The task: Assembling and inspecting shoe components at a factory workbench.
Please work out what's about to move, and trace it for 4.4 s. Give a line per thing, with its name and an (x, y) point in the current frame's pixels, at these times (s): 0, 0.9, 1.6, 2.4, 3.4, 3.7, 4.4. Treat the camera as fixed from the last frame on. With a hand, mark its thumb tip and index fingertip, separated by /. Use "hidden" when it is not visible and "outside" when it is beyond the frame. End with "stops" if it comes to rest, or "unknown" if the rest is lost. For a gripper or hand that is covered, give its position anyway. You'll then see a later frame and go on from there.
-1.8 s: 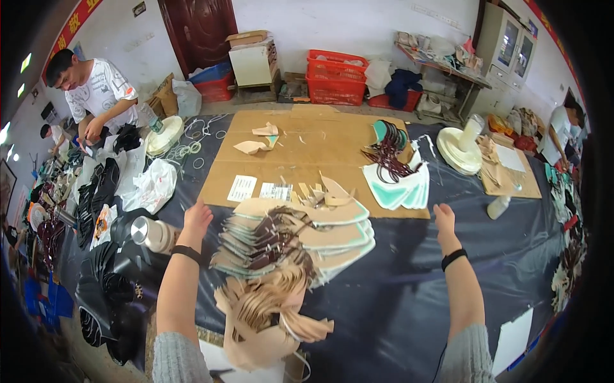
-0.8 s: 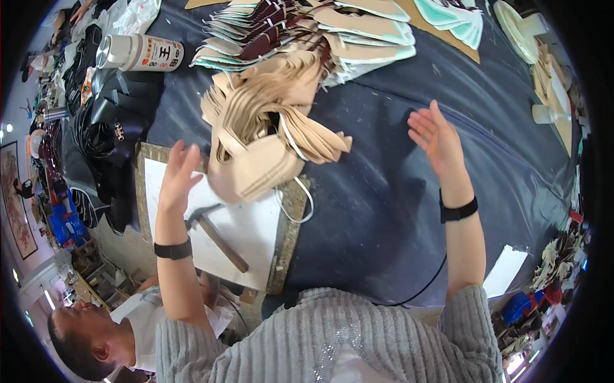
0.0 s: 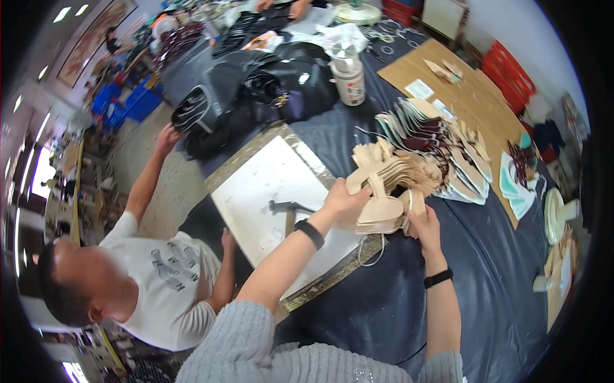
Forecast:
left hand: (372, 192)/(353, 187) (375, 179)/(367, 169) (391, 242)/(372, 215) (390, 266)/(378, 239) (390, 288)/(383, 261) (390, 307)/(388, 282) (366, 359)/(373, 341)
right hand: (408, 214)/(415, 207) (413, 197)/(415, 189) (411, 274)/(427, 259) (412, 271)/(427, 256) (407, 274)/(422, 259) (423, 264)/(436, 249) (427, 306)/(443, 296)

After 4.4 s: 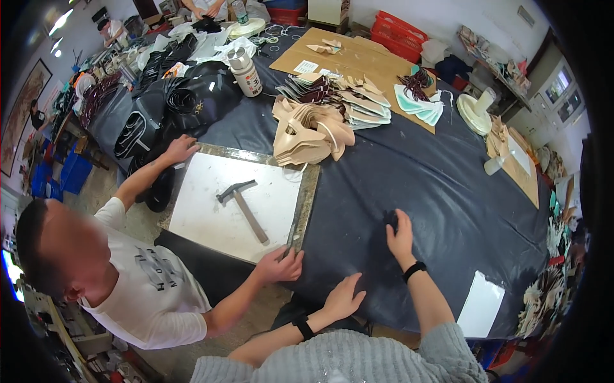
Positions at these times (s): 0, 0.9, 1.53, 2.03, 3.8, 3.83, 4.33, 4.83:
bundle of beige leather shoe pieces: (309, 131) (309, 131) (309, 131) (309, 131) (298, 116) (299, 113) (306, 94) (299, 89)
stack of maroon, beige and mint shoe uppers: (340, 98) (340, 98) (340, 98) (340, 98) (340, 98) (340, 98) (351, 94) (354, 92)
left hand: (363, 294)/(359, 274) (348, 314)/(341, 306) (320, 318)/(317, 311) (326, 315)/(323, 308) (273, 105)/(265, 111) (274, 103)/(267, 108) (284, 73)/(268, 74) (310, 87)/(286, 88)
right hand: (390, 226)/(398, 210) (409, 252)/(414, 239) (407, 251)/(412, 242) (407, 250)/(411, 241) (381, 123)/(372, 138) (382, 122)/(372, 137) (373, 124)/(373, 126) (393, 149)/(387, 155)

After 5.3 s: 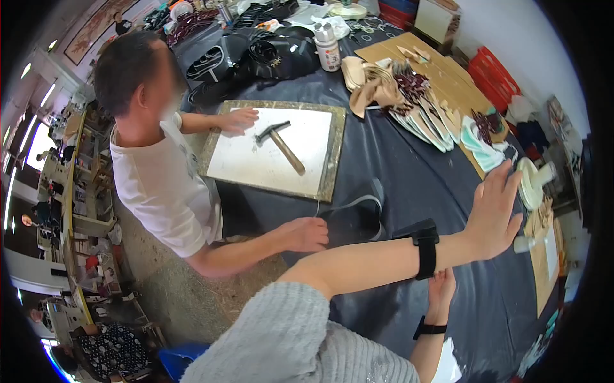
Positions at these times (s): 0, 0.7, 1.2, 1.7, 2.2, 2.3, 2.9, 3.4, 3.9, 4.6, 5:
left hand: (512, 215)/(511, 169) (340, 304)/(341, 286) (346, 298)/(350, 284) (365, 317)/(367, 307) (352, 314)/(352, 304) (345, 312)/(345, 302) (311, 280)/(313, 263) (328, 296)/(338, 266) stops
right hand: (451, 262)/(444, 257) (420, 295)/(436, 288) (430, 310)/(447, 310) (429, 320)/(445, 319) (433, 305)/(447, 300) (419, 299)/(434, 292) (404, 246)/(418, 238) stops

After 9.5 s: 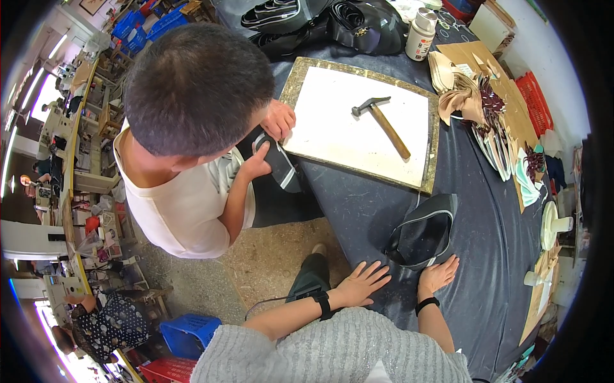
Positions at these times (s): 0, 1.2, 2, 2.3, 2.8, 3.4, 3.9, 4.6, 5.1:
left hand: (371, 304)/(390, 277) (370, 305)/(389, 278) (368, 302)/(387, 276) (366, 297)/(384, 271) (368, 295)/(387, 270) (368, 296)/(387, 271) (368, 294)/(384, 268) (376, 300)/(386, 280) (379, 303)/(380, 286)
right hand: (440, 265)/(456, 255) (439, 266)/(455, 256) (469, 262)/(471, 255) outside outside outside (491, 344)/(481, 318) (378, 276)/(378, 265) (372, 276)/(371, 261)

